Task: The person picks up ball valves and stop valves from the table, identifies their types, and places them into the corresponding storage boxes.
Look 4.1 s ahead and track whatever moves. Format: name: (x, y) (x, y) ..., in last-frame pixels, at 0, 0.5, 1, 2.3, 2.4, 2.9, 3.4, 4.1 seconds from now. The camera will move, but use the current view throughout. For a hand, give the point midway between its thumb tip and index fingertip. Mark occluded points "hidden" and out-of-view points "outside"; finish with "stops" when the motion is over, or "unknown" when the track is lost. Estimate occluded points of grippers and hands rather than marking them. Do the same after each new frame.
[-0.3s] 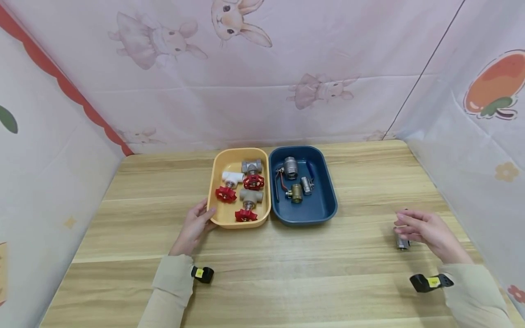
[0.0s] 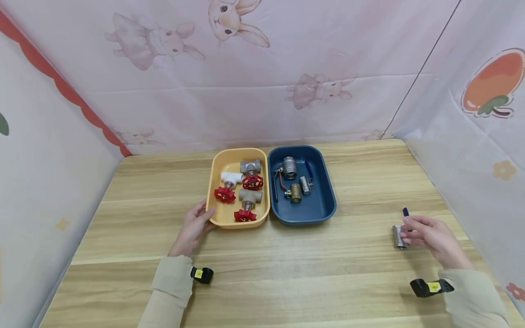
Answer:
silver ball valve with blue lever handle: (400, 234) (399, 234) (401, 234) (403, 233) (403, 233) (402, 229) (398, 224) (386, 212)
right hand: (398, 220) (398, 227) (399, 233) (397, 234) (399, 231) (395, 227) (390, 220) (381, 211)

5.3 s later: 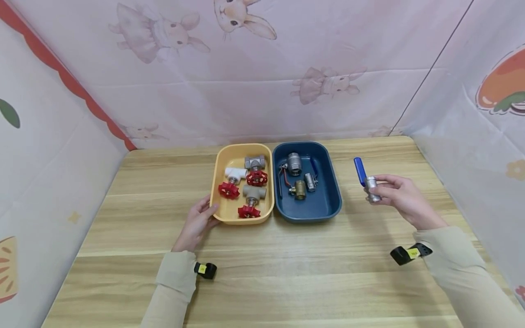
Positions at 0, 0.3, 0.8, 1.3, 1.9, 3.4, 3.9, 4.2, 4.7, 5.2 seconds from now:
silver ball valve with blue lever handle: (370, 186) (354, 185) (332, 188) (320, 190) (314, 195) (310, 204) stops
right hand: (366, 183) (349, 183) (330, 185) (317, 189) (311, 193) (314, 204) (314, 204) (315, 202) (310, 194) (313, 191)

